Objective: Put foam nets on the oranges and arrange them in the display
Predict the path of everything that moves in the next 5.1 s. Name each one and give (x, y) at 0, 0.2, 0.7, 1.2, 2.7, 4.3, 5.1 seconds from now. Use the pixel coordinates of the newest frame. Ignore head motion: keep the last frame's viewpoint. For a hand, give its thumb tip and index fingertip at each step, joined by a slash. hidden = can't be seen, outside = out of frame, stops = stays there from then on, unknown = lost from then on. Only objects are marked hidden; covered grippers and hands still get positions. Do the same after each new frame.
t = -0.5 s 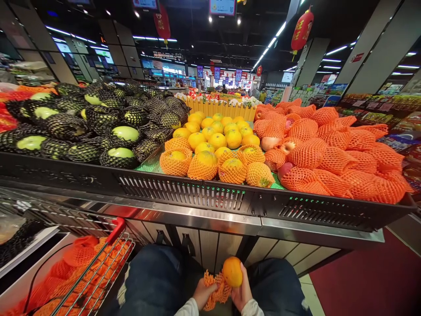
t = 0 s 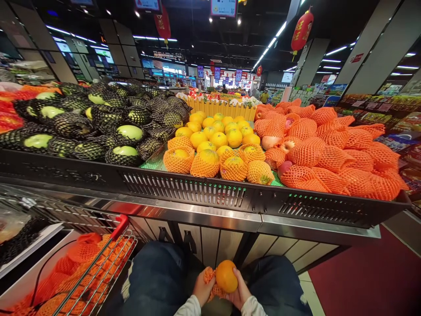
orange foam net: (218, 289) (217, 287) (217, 281) (220, 273) (219, 272) (220, 285) (221, 289)
left hand: (219, 274)/(213, 274) (216, 268)/(211, 270) (218, 268)/(211, 278) (221, 272)/(213, 283) (214, 283)/(215, 283) (212, 277)/(215, 273) (217, 268)/(216, 276)
right hand: (233, 267)/(221, 273) (232, 267)/(222, 271) (225, 274)/(225, 270) (220, 279)/(224, 265) (224, 274)/(228, 267) (230, 270)/(226, 259) (229, 269)/(227, 260)

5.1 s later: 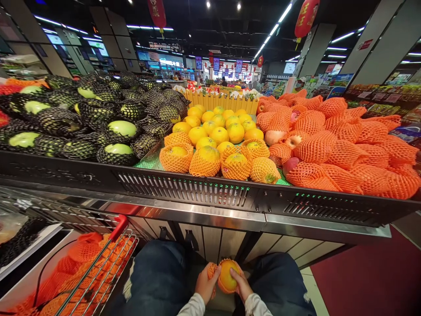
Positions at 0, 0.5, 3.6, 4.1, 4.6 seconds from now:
orange: (229, 276) (225, 280) (218, 264) stops
orange foam net: (224, 287) (221, 290) (219, 273) stops
orange foam net: (211, 273) hidden hidden hidden (215, 286)
right hand: (232, 268)/(230, 258) (224, 274)/(225, 266) (226, 269)/(229, 272) (230, 266)/(232, 268) (223, 278)/(230, 259)

